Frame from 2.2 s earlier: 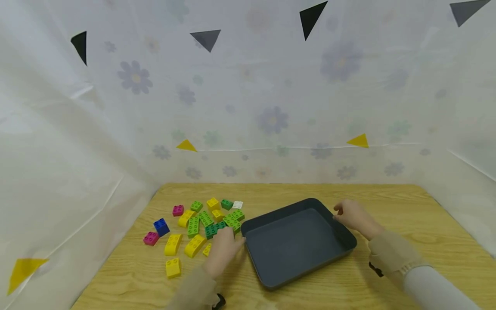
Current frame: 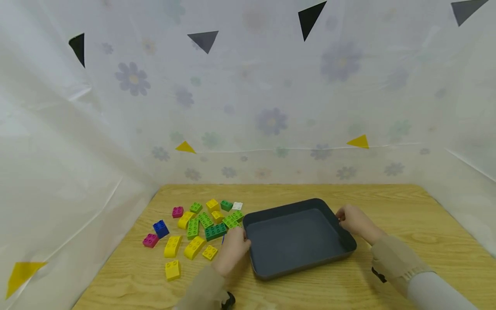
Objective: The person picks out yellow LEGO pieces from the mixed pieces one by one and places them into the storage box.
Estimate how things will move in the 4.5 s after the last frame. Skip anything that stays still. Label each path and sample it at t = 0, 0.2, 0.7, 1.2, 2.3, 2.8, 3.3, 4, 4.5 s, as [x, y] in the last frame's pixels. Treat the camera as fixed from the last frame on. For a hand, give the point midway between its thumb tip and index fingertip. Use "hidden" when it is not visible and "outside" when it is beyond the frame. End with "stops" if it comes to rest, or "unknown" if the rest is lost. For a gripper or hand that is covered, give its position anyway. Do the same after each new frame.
dark gray storage tray: [298, 238] [298, 237] [296, 232] [295, 229] stops
left hand: [249, 245] [249, 241] [248, 233] [249, 225] [247, 221] [247, 220] [247, 220] [230, 191] [222, 199]

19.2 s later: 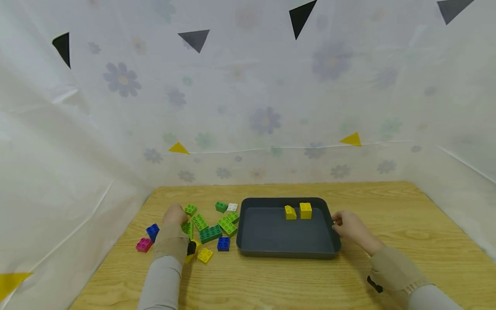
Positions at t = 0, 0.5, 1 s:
long yellow curved brick: hidden [185, 214] [212, 182]
left hand: [187, 219] [189, 208] [217, 183]

